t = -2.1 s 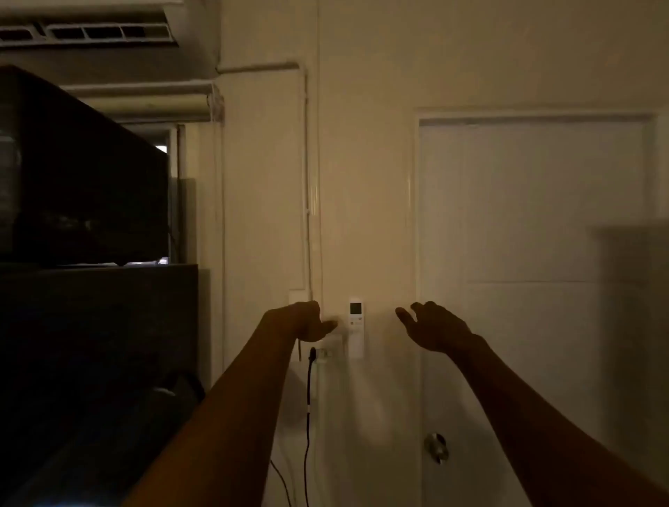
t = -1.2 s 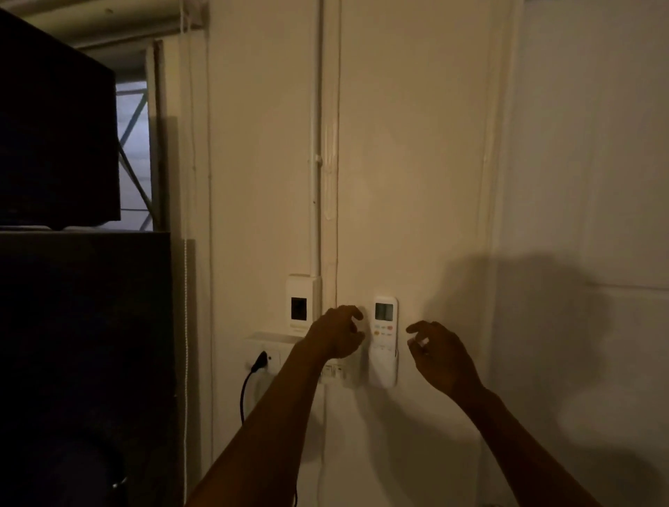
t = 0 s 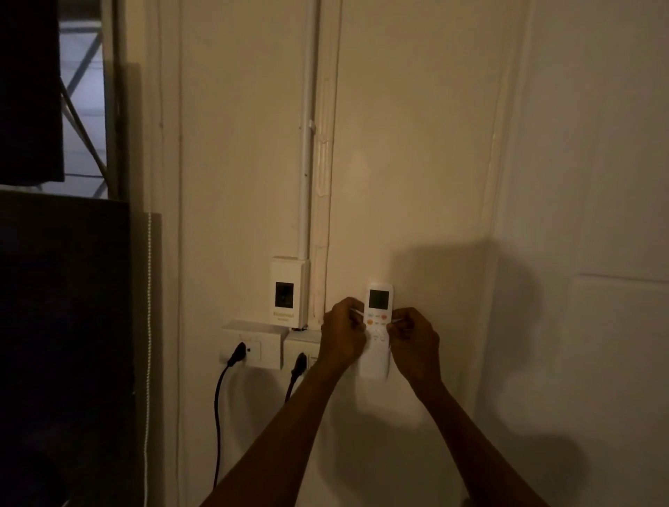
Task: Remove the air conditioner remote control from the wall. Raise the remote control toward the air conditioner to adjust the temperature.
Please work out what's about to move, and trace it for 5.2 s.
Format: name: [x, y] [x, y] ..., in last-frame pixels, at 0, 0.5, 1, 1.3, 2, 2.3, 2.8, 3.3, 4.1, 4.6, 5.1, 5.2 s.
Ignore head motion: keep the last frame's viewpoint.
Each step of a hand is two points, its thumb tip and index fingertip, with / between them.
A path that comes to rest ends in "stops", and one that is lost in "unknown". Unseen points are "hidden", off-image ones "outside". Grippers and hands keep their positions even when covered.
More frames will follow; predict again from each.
white air conditioner remote control: [376, 330] [376, 328] [379, 279] [376, 277] [363, 322] hidden hidden hidden hidden hidden hidden hidden
left hand: [362, 325]/[363, 310] [363, 322]/[366, 312] [367, 276]/[367, 261] [365, 275]/[364, 249] [335, 316]/[330, 231] [159, 291]/[193, 131] unknown
right hand: [388, 325]/[391, 320] [389, 321]/[392, 321] [395, 269]/[396, 267] [394, 266]/[396, 264] [403, 290]/[413, 270] [313, 268]/[340, 235] unknown

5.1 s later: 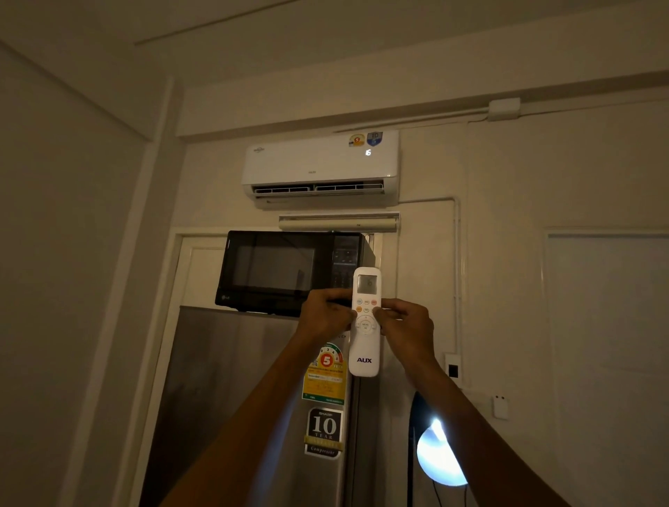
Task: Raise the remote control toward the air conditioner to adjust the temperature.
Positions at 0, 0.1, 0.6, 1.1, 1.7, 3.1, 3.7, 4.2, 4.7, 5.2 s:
white air conditioner remote control: [366, 321] [366, 321] [369, 319] [371, 321] [374, 305] [372, 305] [390, 310] [411, 305] [427, 312] [487, 321]
left hand: [356, 314]/[354, 293] [357, 313]/[356, 292] [359, 311]/[359, 291] [362, 313]/[361, 293] [366, 297]/[365, 278] [364, 297]/[361, 278] [381, 302]/[377, 282] [402, 298]/[397, 278] [421, 306]/[414, 286] [484, 316]/[472, 299]
right hand: [375, 310]/[380, 301] [375, 309]/[380, 301] [378, 309]/[382, 300] [380, 308]/[385, 300] [382, 293]/[386, 285] [381, 292]/[385, 286] [400, 298]/[403, 291] [421, 294]/[422, 287] [438, 301]/[439, 295] [496, 313]/[495, 306]

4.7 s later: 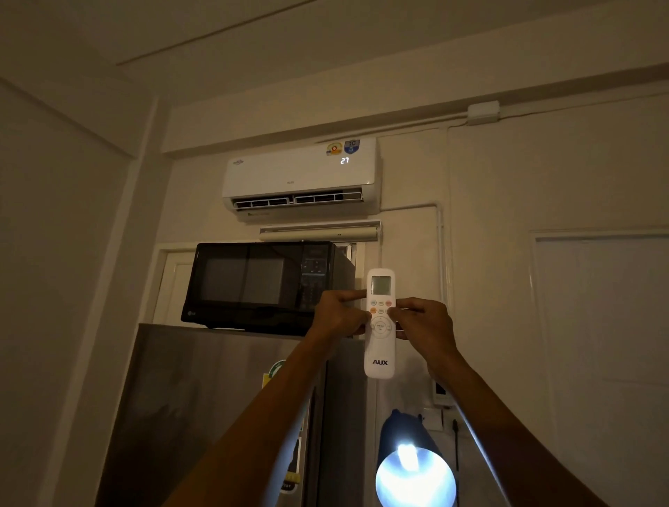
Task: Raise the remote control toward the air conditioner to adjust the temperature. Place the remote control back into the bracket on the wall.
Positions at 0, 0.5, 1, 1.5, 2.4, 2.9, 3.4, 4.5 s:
white air conditioner remote control: [380, 323] [454, 332] [512, 358] [511, 373] [495, 384] [495, 390] [495, 407] [504, 404]
left hand: [373, 316]/[368, 294] [447, 327]/[436, 308] [507, 355]/[493, 336] [505, 372]/[496, 358] [490, 383]/[483, 371] [487, 389]/[482, 379] [487, 402]/[483, 396] [486, 399]/[475, 394]
right hand: [391, 311]/[394, 304] [461, 322]/[461, 315] [516, 348]/[514, 342] [515, 368]/[515, 364] [497, 381]/[498, 376] [498, 386]/[501, 380] [499, 404]/[502, 402] [533, 404]/[538, 407]

